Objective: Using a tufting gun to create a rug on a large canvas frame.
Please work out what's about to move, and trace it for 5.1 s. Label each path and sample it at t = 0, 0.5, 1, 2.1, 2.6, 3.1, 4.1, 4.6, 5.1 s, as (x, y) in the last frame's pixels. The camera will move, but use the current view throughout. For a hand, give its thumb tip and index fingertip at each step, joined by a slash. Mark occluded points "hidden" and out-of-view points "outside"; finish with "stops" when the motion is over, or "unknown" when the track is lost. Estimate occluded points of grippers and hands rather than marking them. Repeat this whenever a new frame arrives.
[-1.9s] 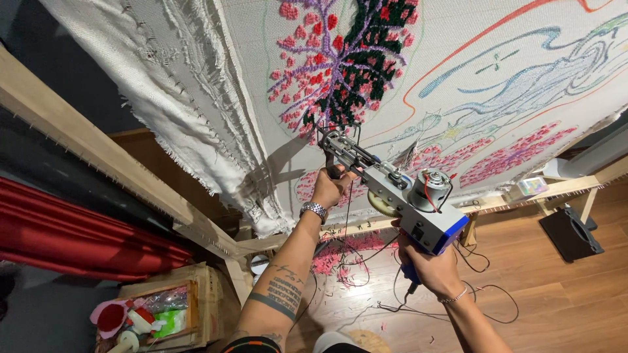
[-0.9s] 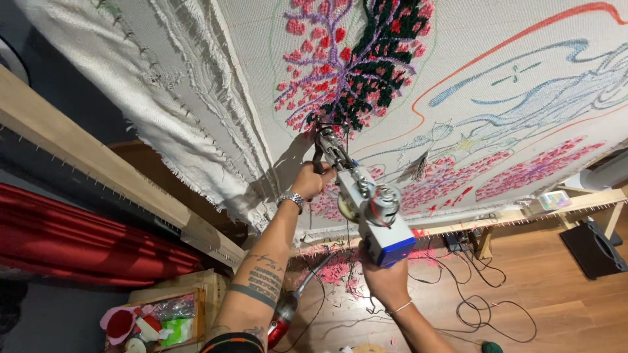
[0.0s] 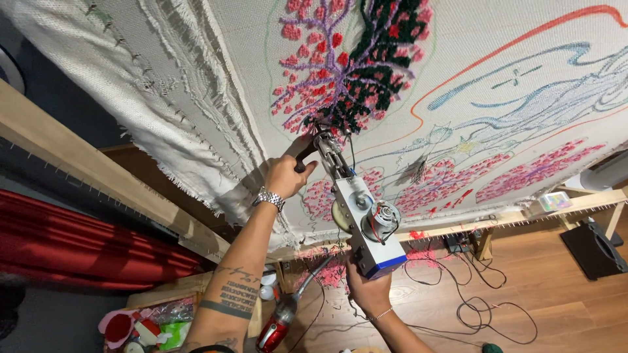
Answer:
silver and blue tufting gun: (359, 206) (358, 200) (358, 199) (409, 207) (417, 211) (406, 214) (366, 195) (369, 194) (373, 195)
left hand: (316, 165)/(297, 172) (313, 161)/(297, 169) (314, 156)/(296, 164) (360, 179)/(364, 184) (367, 186)/(370, 190) (360, 196)/(358, 196) (331, 162)/(325, 169) (330, 156)/(325, 161) (333, 160)/(327, 162)
right hand: (348, 260)/(354, 251) (350, 253)/(358, 241) (351, 250)/(358, 238) (416, 263)/(420, 257) (423, 268)/(424, 264) (411, 270)/(414, 263) (362, 247)/(372, 234) (361, 251)/(369, 235) (371, 247)/(378, 232)

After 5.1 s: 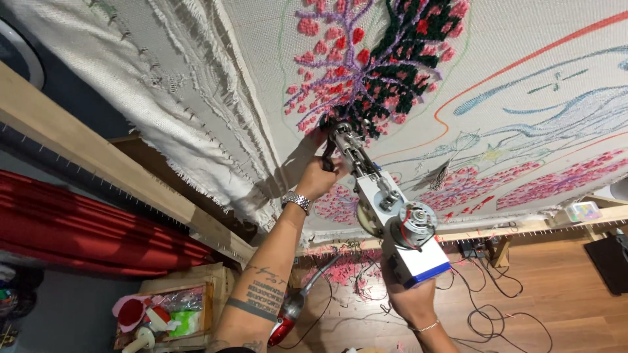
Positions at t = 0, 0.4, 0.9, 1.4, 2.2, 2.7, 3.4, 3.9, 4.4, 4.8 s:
silver and blue tufting gun: (388, 208) (438, 215) (386, 268) (356, 319) (335, 317) (321, 324) (390, 348) outside outside outside
dark green yarn strand: hidden hidden hidden (416, 241) (384, 253) (459, 228) (443, 246) (570, 212) (606, 206) (525, 226)
left hand: (347, 168)/(340, 168) (379, 184)/(377, 189) (372, 201)/(375, 203) (383, 236)/(382, 240) (369, 233)/(367, 240) (353, 238)/(350, 250) (393, 258)/(391, 269) (391, 264)/(394, 274) (400, 278)/(401, 284) (388, 278)/(388, 282)
right hand: (383, 264)/(391, 249) (444, 277)/(447, 274) (475, 275)/(455, 262) (429, 242)/(424, 233) (406, 256)/(398, 234) (562, 206)/(567, 210) (465, 239)/(455, 238) (587, 209)/(576, 207) (626, 206)/(626, 205) (535, 230)/(538, 219)

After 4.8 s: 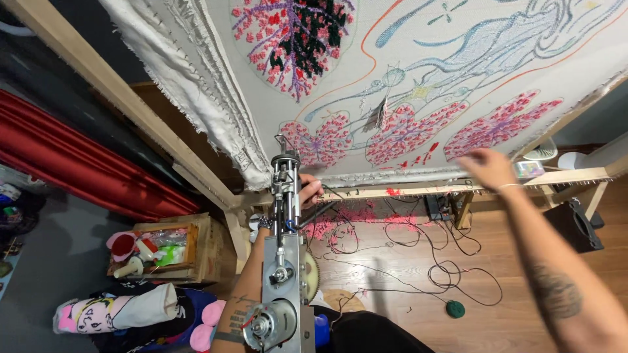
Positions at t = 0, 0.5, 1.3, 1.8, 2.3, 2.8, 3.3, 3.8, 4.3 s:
silver and blue tufting gun: (284, 270) (298, 264) (326, 254) (324, 257) (330, 261) (341, 261) stops
dark green yarn strand: (453, 162) (374, 163) (352, 187) (434, 169) (361, 188) (361, 190) (362, 190) (360, 188) (373, 176)
left hand: (317, 184)/(318, 188) (327, 183)/(329, 192) (346, 179)/(347, 187) (344, 179)/(347, 186) (346, 185)/(347, 192) (350, 184)/(349, 188) (343, 179)/(347, 190) (354, 187)/(350, 194) (343, 188)/(348, 190)
right hand: (459, 162)/(466, 156) (389, 161)/(384, 165) (355, 188)/(348, 181) (444, 163)/(441, 166) (372, 186)/(370, 188) (371, 188)/(365, 186) (373, 190)/(367, 190) (370, 194)/(364, 194) (382, 181)/(378, 184)

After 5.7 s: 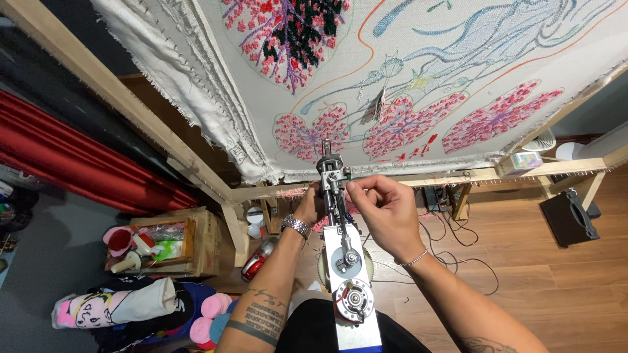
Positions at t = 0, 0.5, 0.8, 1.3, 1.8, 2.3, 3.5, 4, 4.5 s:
silver and blue tufting gun: (345, 257) (346, 257) (347, 258) (346, 265) (343, 267) (340, 266) (352, 271) (353, 276) (351, 276)
dark green yarn strand: (348, 182) (347, 174) (342, 172) (353, 156) (348, 170) hidden (351, 179) (361, 180) (357, 181)
thin wire yarn threader: hidden hidden hidden hidden (387, 73) (398, 58) (332, 145) (334, 148) (331, 150)
left hand: (338, 192)/(343, 195) (340, 191)/(348, 188) (335, 186)/(346, 186) (327, 184)/(344, 187) (324, 177)/(351, 179) (314, 177)/(345, 183) (327, 176)/(352, 181) (330, 180)/(353, 182) (330, 182)/(355, 188)
right hand: (351, 187)/(350, 193) (348, 179)/(354, 163) (348, 181)/(341, 170) (361, 147)/(356, 143) (347, 176)/(345, 168) (399, 66)/(407, 61) (343, 150)/(334, 152) (342, 155)/(333, 154) (338, 157)/(329, 154)

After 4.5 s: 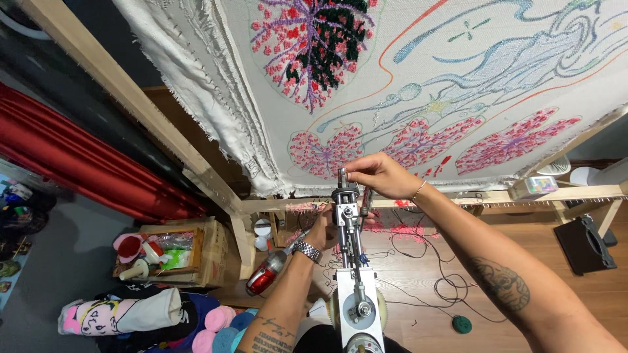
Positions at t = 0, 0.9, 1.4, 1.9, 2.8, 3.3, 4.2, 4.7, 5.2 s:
dark green yarn strand: (367, 199) (353, 184) (342, 172) (348, 187) (349, 188) (345, 183) (351, 193) (363, 177) (377, 193)
thin wire yarn threader: (344, 173) (327, 176) (338, 171) (346, 188) (347, 188) (341, 180) (333, 174) (389, 183) (398, 199)
left hand: (340, 199)/(364, 206) (333, 209)/(345, 210) (329, 201)/(343, 207) (324, 202)/(344, 204) (324, 200)/(347, 202) (327, 200)/(348, 203) (328, 200)/(358, 209) (325, 201)/(352, 204) (325, 197)/(353, 201)
right hand: (350, 176)/(341, 173) (335, 178)/(332, 180) (349, 173)/(344, 168) (358, 191)/(354, 187) (356, 196)/(359, 190) (349, 185)/(352, 177) (345, 178)/(331, 175) (401, 188)/(401, 186) (404, 198)/(402, 201)

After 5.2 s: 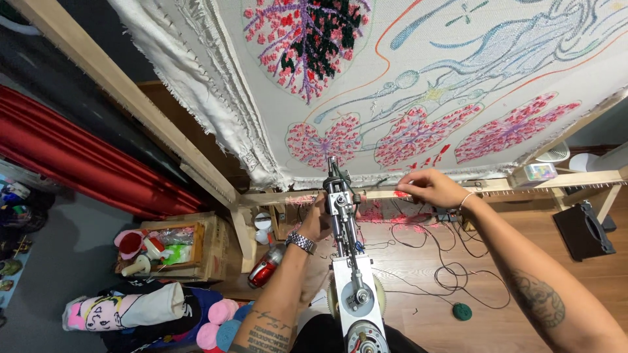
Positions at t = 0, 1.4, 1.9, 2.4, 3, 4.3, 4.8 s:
silver and blue tufting gun: (354, 286) (333, 282) (316, 274) (318, 275) (318, 273) (345, 261) (363, 250)
dark green yarn strand: (375, 184) hidden hidden hidden hidden (344, 178) (384, 176)
thin wire yarn threader: (395, 189) (438, 119) (420, 86) (421, 92) (425, 87) hidden hidden
left hand: (324, 189)/(351, 192) (291, 200)/(318, 195) (288, 197)/(305, 194) (299, 228)/(291, 204) (301, 229)/(297, 203) (335, 210)/(337, 197) (343, 184)/(341, 178)
right hand: (402, 189)/(400, 192) (444, 111)/(448, 111) (423, 86)/(427, 88) (424, 92)/(427, 94) (430, 84)/(433, 88) (341, 198)/(328, 192) (405, 182)/(403, 191)

